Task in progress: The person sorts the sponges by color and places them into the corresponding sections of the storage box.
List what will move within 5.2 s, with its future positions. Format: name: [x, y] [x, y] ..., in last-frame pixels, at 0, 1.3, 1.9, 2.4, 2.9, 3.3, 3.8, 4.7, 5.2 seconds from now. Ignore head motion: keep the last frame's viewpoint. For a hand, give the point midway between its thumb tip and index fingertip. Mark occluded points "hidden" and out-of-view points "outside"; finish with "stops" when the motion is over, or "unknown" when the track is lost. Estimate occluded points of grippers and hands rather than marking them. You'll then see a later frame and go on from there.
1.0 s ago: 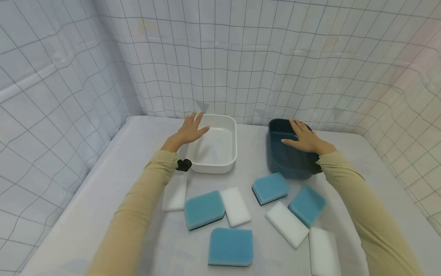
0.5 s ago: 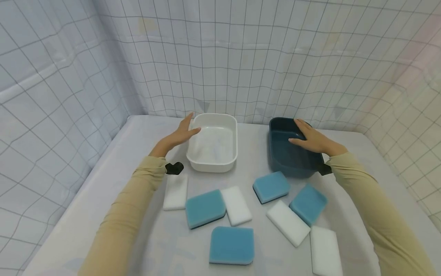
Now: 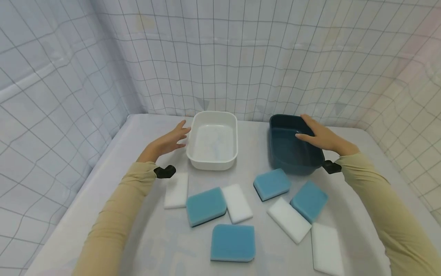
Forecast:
blue sponge: [206, 205] [206, 205] [206, 205] [206, 205] [206, 205] [208, 206] [208, 206] [210, 193] [219, 180]
left hand: [180, 124] [183, 147] stops
right hand: [292, 125] [281, 142] [251, 164] [222, 184] [212, 199] [210, 202] [209, 202] [213, 190] [222, 178]

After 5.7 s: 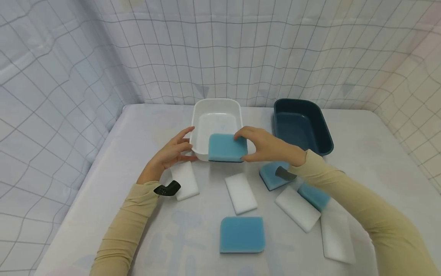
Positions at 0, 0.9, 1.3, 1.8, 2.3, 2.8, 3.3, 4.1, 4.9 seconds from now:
blue sponge: [228, 147] [221, 130] [220, 137] stops
blue sponge: [276, 175] [276, 175] [276, 175] [276, 175] [276, 175] [277, 173] [279, 173] [280, 173] [275, 166]
right hand: [231, 149] [222, 133] [219, 136] [238, 136] [265, 166] [269, 173] [271, 174] [274, 174] [269, 167]

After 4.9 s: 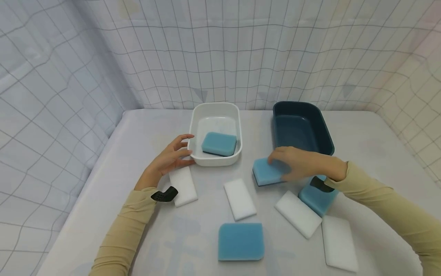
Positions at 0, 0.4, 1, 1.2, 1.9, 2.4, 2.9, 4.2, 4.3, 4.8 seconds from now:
blue sponge: [271, 171] [264, 167] [250, 150] [245, 145] [234, 134] [227, 131] [222, 127] stops
right hand: [268, 171] [261, 166] [246, 150] [241, 146] [230, 136] [223, 131] [217, 128] stops

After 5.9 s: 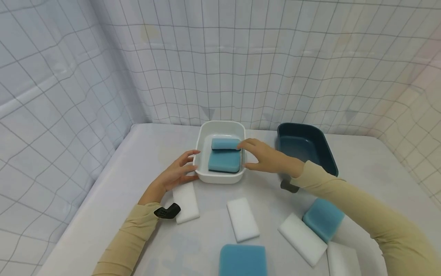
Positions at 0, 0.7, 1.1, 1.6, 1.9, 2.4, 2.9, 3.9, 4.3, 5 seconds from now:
right hand: [234, 158] [236, 185] [235, 197] [235, 208] [234, 215] [232, 227] [232, 248] [231, 275] stops

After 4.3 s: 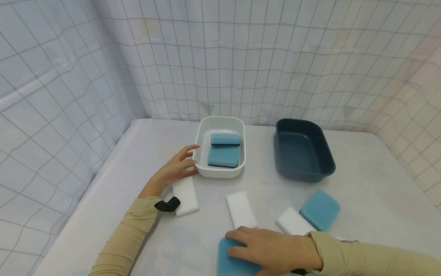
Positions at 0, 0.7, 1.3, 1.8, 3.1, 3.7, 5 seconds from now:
blue sponge: [239, 258] [237, 258] [232, 249] [231, 215] [233, 175] [231, 161] [225, 146]
right hand: [228, 269] [227, 268] [223, 256] [224, 221] [227, 179] [225, 164] [219, 150]

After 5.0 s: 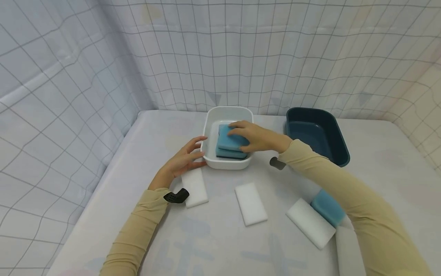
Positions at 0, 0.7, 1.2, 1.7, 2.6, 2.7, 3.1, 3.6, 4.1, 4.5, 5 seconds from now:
right hand: [227, 142] [227, 141] [227, 141] [230, 139] [248, 139] [253, 140] [266, 148] [283, 156] [291, 169] [301, 181] [311, 193]

